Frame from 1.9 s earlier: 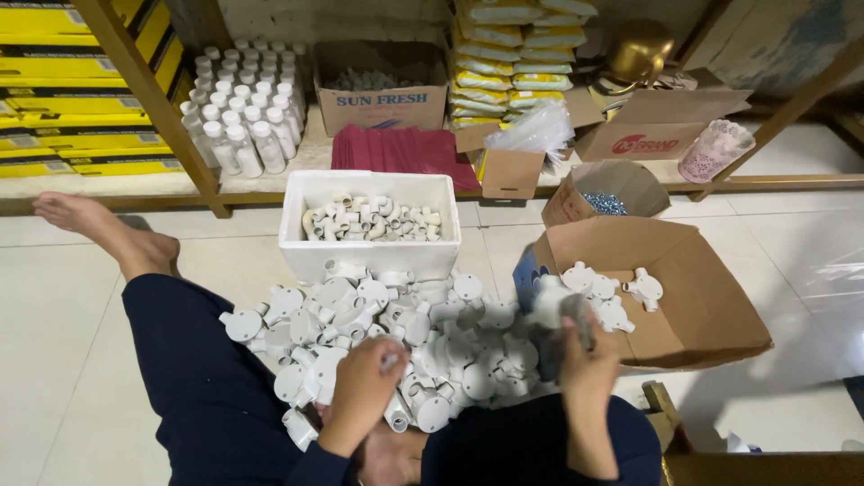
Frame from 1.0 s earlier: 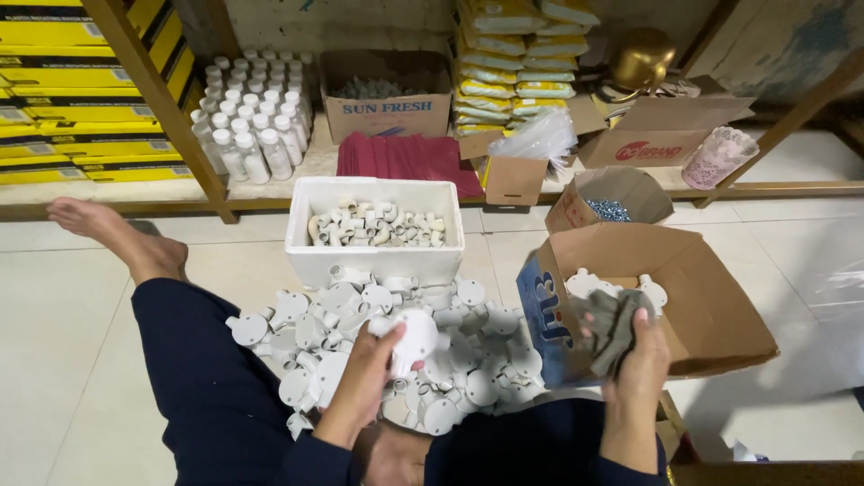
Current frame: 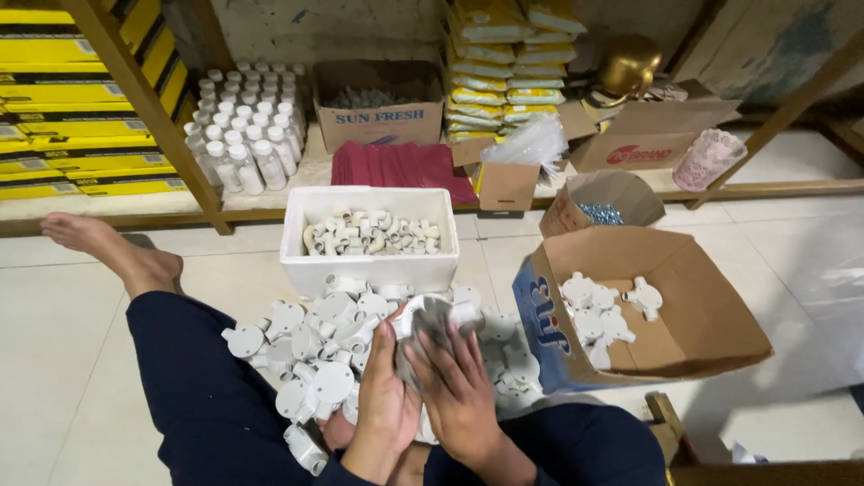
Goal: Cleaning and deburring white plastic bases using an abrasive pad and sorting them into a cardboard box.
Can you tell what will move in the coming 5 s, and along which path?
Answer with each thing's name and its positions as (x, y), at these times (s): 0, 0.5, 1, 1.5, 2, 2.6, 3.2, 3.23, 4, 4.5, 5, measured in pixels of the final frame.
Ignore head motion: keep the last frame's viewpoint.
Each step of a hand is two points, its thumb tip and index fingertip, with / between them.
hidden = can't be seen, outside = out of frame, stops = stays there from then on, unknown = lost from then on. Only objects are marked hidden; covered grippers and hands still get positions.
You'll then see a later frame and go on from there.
gray abrasive pad: (427, 328) (452, 361) (473, 356) (468, 371) (436, 323) (479, 390) (619, 340) (621, 340) (549, 336) (469, 281) (471, 331)
white plastic junction base: (421, 319) (416, 311) (430, 334) (405, 336) (404, 349) (434, 356) (588, 317) (588, 317) hidden hidden hidden
white plastic junction base: (305, 450) (305, 450) (305, 450) (305, 450) (305, 450) (305, 450) (302, 434) (301, 436) (387, 350) (422, 332) (417, 328)
left hand: (385, 325)/(409, 304) (378, 330)/(392, 314) (392, 325)/(404, 314) (380, 316)/(415, 313) (382, 336)/(417, 322) (396, 331)/(433, 329) (314, 431)/(316, 428) (315, 430)/(317, 425) (361, 359)/(378, 349) (403, 340)/(420, 368) (382, 331)/(401, 340)
right hand: (423, 376)/(407, 348) (455, 373)/(451, 367) (466, 348)/(467, 320) (470, 379)/(469, 371) (417, 388)/(415, 344) (465, 363)/(466, 338) (602, 326)/(627, 337) (603, 326)/(630, 337) (542, 327)/(540, 324) (430, 338)/(435, 293) (469, 358)/(467, 327)

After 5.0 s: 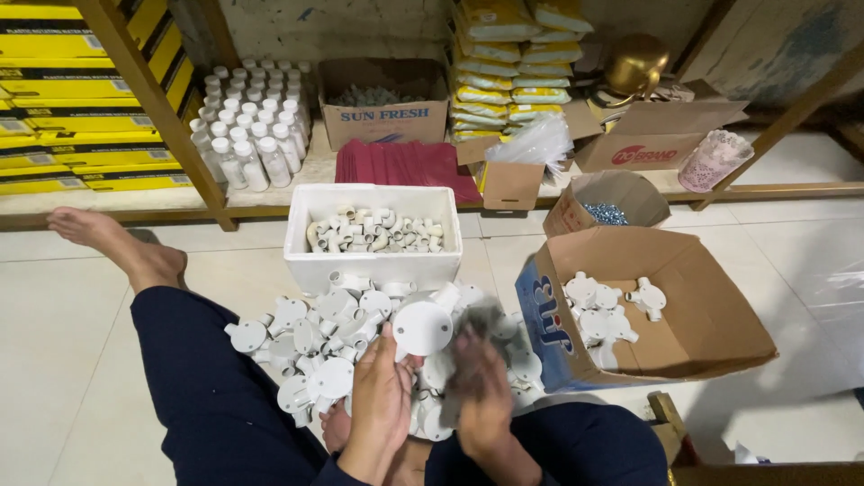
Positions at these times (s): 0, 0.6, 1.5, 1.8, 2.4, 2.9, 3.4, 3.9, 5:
gray abrasive pad: (475, 331) (445, 331) (461, 311) (453, 361) (601, 346) (598, 351) (582, 335) (456, 270) (466, 332)
white plastic junction base: (423, 327) (430, 337) (420, 337) (422, 335) (584, 311) (588, 305) hidden hidden hidden
white plastic junction base: (332, 378) (332, 378) (332, 378) (332, 378) (330, 371) (383, 354) (428, 320) (436, 333) (439, 349)
left hand: (386, 330)/(405, 339) (417, 315)/(451, 319) (397, 334)/(425, 320) (388, 330)/(419, 317) (358, 394)/(338, 346) (394, 353)/(375, 332) (398, 307)/(440, 291) (435, 330)/(430, 300) (413, 329)/(440, 331)
right hand: (473, 358)/(470, 326) (448, 376)/(439, 355) (426, 369)/(430, 331) (469, 357)/(465, 329) (605, 309)/(626, 331) (609, 311)/(634, 331) (586, 306)/(583, 316) (441, 320)/(431, 275) (444, 356)/(451, 327)

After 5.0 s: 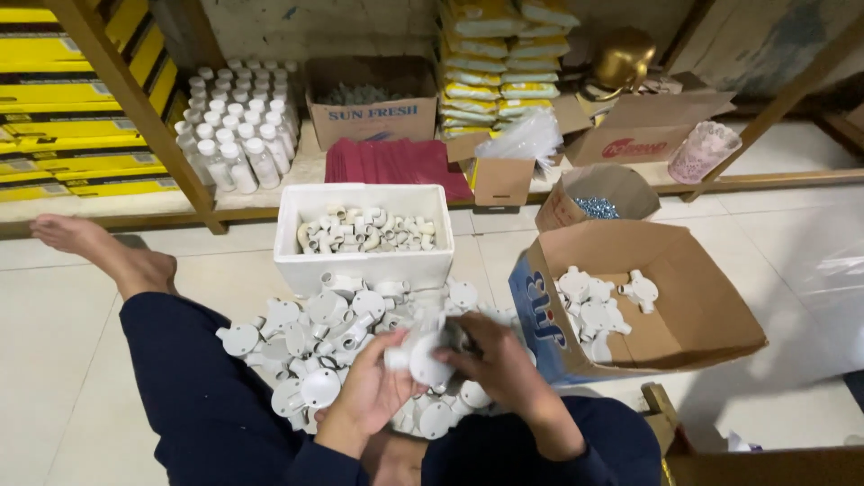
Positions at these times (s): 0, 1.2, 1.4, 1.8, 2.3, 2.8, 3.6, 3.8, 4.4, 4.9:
gray abrasive pad: (456, 333) (435, 328) (443, 375) (450, 400) (547, 341) (510, 358) (435, 308) (453, 333) (436, 339) (434, 334)
white plastic junction base: (425, 354) (404, 340) (405, 341) (457, 337) (610, 353) stops
white plastic junction base: hidden hidden hidden hidden (342, 340) (371, 331) (395, 340) (429, 335) (403, 340) (416, 362)
left hand: (403, 332)/(430, 333) (364, 331)/(417, 323) (355, 331)/(405, 313) (407, 332)/(428, 326) (348, 357)/(341, 336) (364, 330)/(344, 324) (386, 335)/(403, 323) (392, 333)/(410, 322) (384, 317)/(417, 313) (389, 348)/(425, 327)
right hand: (435, 358)/(441, 328) (421, 381)/(421, 337) (440, 385)/(434, 376) (459, 371)/(451, 362) (592, 308)/(565, 315) (531, 319)/(519, 323) (404, 367)/(400, 329) (452, 358)/(460, 314) (437, 376)/(424, 357) (438, 341)/(430, 305)

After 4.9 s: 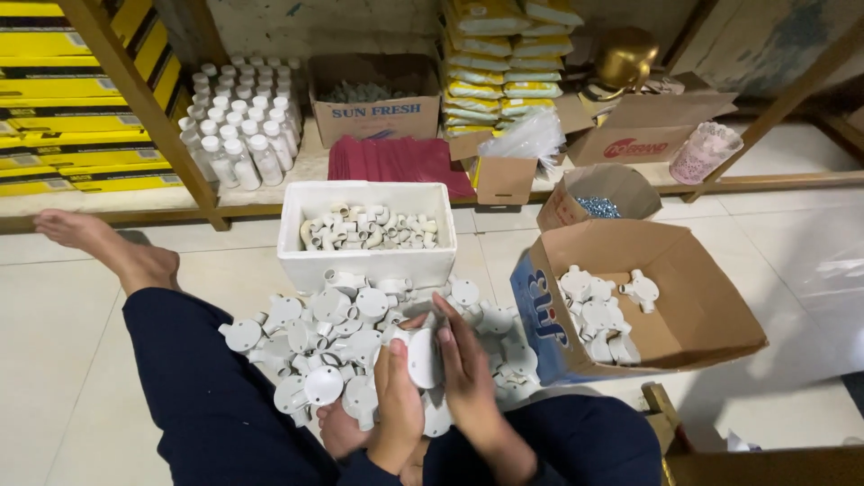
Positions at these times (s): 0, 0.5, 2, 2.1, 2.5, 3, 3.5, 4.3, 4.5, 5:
gray abrasive pad: (439, 328) (460, 357) (545, 355) (562, 350) (557, 344) (456, 339) (432, 321) (441, 333) (417, 355) (425, 309)
white plastic junction base: (420, 355) (417, 341) (545, 302) (583, 304) hidden hidden hidden hidden hidden hidden
white plastic junction base: hidden hidden hidden (388, 358) (390, 356) (425, 357) (409, 359) (422, 346) (399, 343) (405, 348)
left hand: (394, 341)/(429, 321) (382, 321)/(402, 345) (417, 357)/(413, 356) (395, 366)/(385, 360) (400, 383)/(394, 333) (403, 343)/(435, 346) (397, 342)/(417, 334) (401, 330)/(419, 330) (383, 323)/(417, 328) (398, 323)/(417, 318)
right hand: (442, 335)/(434, 299) (434, 359)/(453, 334) (551, 334)/(548, 334) (589, 313)/(578, 322) (578, 315)/(559, 314) (453, 338)/(448, 321) (411, 381)/(409, 337) (431, 356)/(435, 325) (421, 400)/(405, 384) (415, 374)/(405, 324)

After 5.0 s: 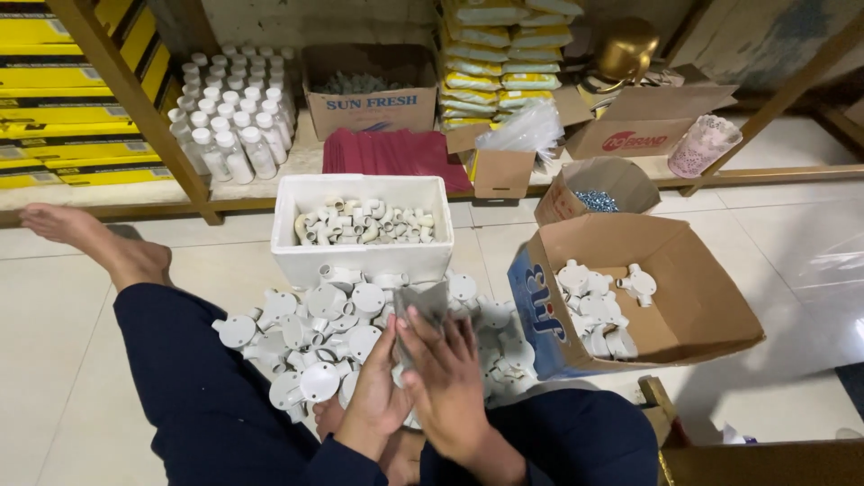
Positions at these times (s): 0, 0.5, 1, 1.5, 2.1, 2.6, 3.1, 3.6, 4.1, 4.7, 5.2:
gray abrasive pad: (423, 305) (435, 336) (506, 370) (542, 332) (455, 335) (428, 322) (433, 374) (421, 369) (438, 319) (444, 366) (550, 348)
white plastic junction base: (402, 344) (404, 339) (500, 324) (586, 301) hidden hidden hidden hidden hidden hidden hidden
white plastic junction base: hidden hidden hidden (403, 398) (431, 363) (409, 352) (411, 344) (400, 333) (422, 339) (400, 333) (580, 299)
left hand: (394, 319)/(414, 313) (367, 316)/(392, 312) (405, 336)/(421, 337) (433, 407)/(407, 391) (411, 331)/(428, 328) (389, 332)/(402, 317) (373, 318)/(410, 316) (374, 319)/(400, 304) (424, 333)/(430, 312) (361, 312)/(396, 308) (366, 374)/(343, 348)
right hand: (412, 372)/(402, 320) (438, 383)/(434, 352) (534, 339)/(526, 317) (582, 316)/(566, 314) (453, 362)/(452, 308) (412, 373)/(405, 332) (438, 346)/(431, 342) (429, 392)/(416, 373) (445, 331)/(436, 296) (425, 362)/(414, 350) (569, 312)/(552, 314)

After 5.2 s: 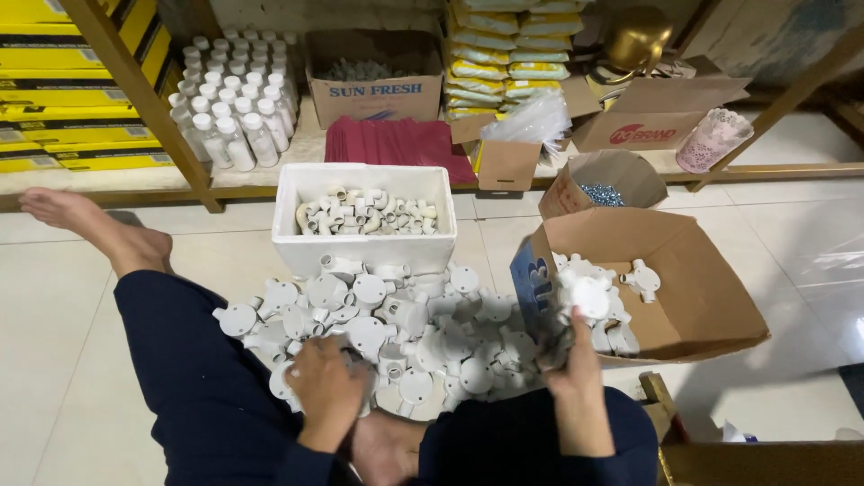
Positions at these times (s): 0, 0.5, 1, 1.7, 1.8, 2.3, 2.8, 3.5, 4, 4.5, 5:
gray abrasive pad: (553, 344) (567, 329) (419, 313) (453, 337) (448, 341) (433, 361) (442, 302) (476, 341) (613, 309) (529, 315) (438, 282)
white plastic junction base: (321, 367) (347, 353) (403, 351) (395, 330) (408, 335) (426, 323) (420, 343) (430, 335) (609, 304) (655, 341) (655, 341)
white plastic junction base: hidden hidden hidden hidden hidden hidden (362, 385) (362, 385) (357, 374) (415, 341) (425, 330)
left hand: (368, 367)/(345, 340) (364, 361)/(343, 335) (391, 336)/(405, 323) (363, 317)/(415, 313) (375, 318)/(426, 324) (403, 310)/(435, 310) (416, 332)/(437, 323) (398, 319)/(429, 318) (384, 392)/(370, 353) (407, 329)/(416, 318) (422, 310)/(449, 298)
right hand: (574, 308)/(557, 310) (590, 308)/(563, 306) (415, 349)/(411, 304) (462, 358)/(447, 335) (463, 344)/(452, 319) (428, 386)/(417, 379) (438, 341)/(436, 302) (461, 337)/(459, 317) (597, 297)/(619, 291) (523, 305)/(524, 287) (446, 311)/(439, 276)

